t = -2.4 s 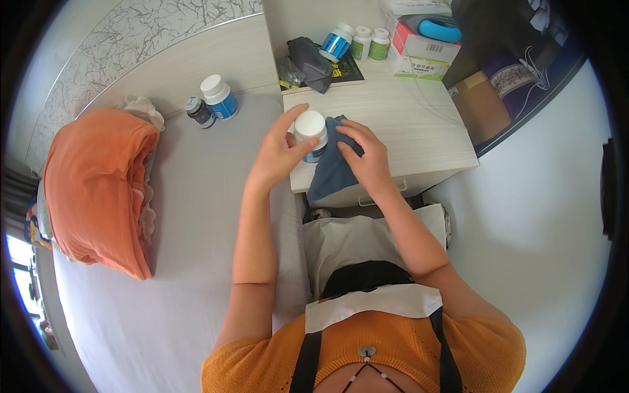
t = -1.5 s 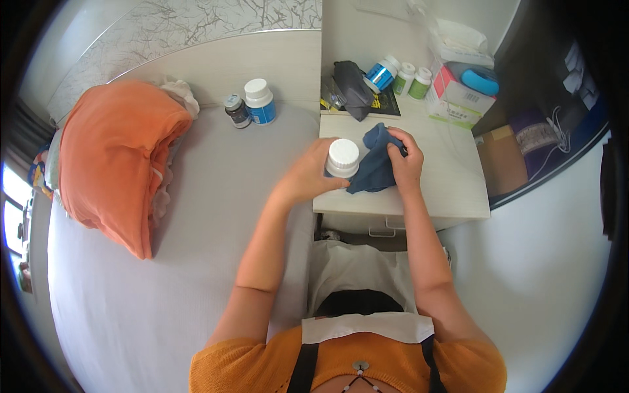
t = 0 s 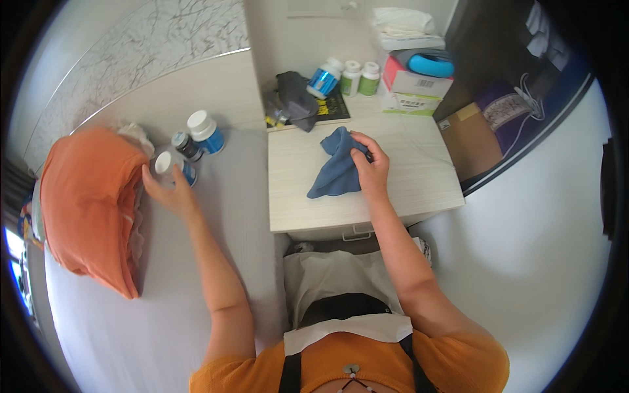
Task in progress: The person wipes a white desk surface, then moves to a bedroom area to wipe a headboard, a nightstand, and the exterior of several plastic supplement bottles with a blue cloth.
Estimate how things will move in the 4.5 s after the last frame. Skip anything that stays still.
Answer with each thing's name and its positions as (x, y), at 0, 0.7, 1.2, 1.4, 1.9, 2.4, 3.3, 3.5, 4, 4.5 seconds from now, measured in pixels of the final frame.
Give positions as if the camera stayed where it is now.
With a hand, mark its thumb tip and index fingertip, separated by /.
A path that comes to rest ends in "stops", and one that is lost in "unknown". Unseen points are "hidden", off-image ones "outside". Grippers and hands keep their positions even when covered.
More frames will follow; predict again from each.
blue cloth: (338, 165) (367, 157) (377, 150) (376, 152) (375, 151) (376, 152) (311, 179) (309, 181) (319, 186) (316, 175)
white supplement bottle with green label: (350, 78) (350, 78) (350, 78) (350, 78) (354, 68) (279, 169) (295, 173) (293, 173) (298, 170) (301, 178)
left hand: (174, 165)/(147, 165) (266, 159)/(273, 151) (346, 78)/(344, 62) (349, 77)/(343, 65) (357, 72)/(353, 54) (280, 168)/(258, 140) (304, 183)/(296, 153) (303, 183)/(293, 152) (305, 185)/(296, 151) (308, 184)/(296, 150)
right hand: (353, 151)/(352, 138) (384, 139)/(384, 129) (394, 136)/(397, 126) (394, 136)/(396, 127) (392, 135)/(393, 126) (394, 134)/(394, 125) (306, 171)/(299, 158) (302, 174)/(298, 157) (315, 173)/(310, 159) (307, 168)/(303, 159)

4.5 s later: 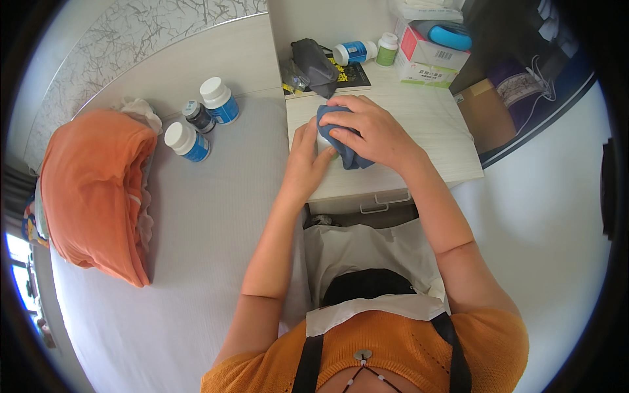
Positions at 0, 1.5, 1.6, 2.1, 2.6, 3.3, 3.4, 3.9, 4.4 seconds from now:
blue cloth: (344, 139) (347, 176) (351, 161) (347, 160) (345, 162) (346, 159) (345, 160) stops
white supplement bottle with green label: (324, 143) (321, 131) (323, 132) (323, 132) (323, 132) (325, 130) (324, 131) (331, 135) (329, 134)
left hand: (332, 150)/(319, 114) (320, 149)/(309, 114) (322, 150)/(311, 115) (318, 152)/(307, 114) (321, 147)/(311, 118) (327, 148)/(313, 117) (324, 147)/(315, 112) stops
right hand: (335, 130)/(329, 122) (350, 151)/(346, 136) (353, 141)/(353, 125) stops

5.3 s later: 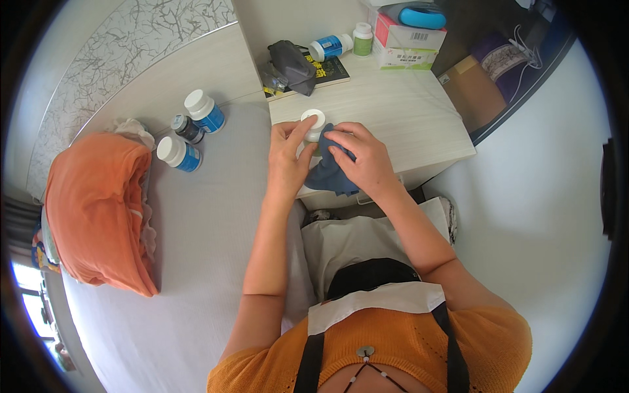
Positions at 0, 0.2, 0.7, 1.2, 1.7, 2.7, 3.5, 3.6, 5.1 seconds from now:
blue cloth: (331, 165) (333, 164) (340, 154) (336, 155) (332, 160) (334, 160) (355, 142) (355, 141) (393, 104)
white supplement bottle with green label: (313, 131) (314, 132) (318, 133) (310, 133) (307, 140) (292, 131) (201, 140) stops
left hand: (314, 148)/(314, 118) (313, 148)/(315, 118) (309, 147)/(311, 116) (311, 154)/(302, 109) (308, 156)/(301, 113) (289, 140)/(267, 103) (217, 145)/(185, 131) (217, 145)/(185, 131) (259, 137)/(261, 128)
right hand: (335, 148)/(331, 134) (337, 144)/(333, 130) (342, 130)/(336, 114) (334, 137)/(331, 118) (337, 143)/(335, 125) (338, 130)/(327, 122) (365, 114)/(355, 106) (365, 114)/(356, 106) (406, 87)/(406, 77)

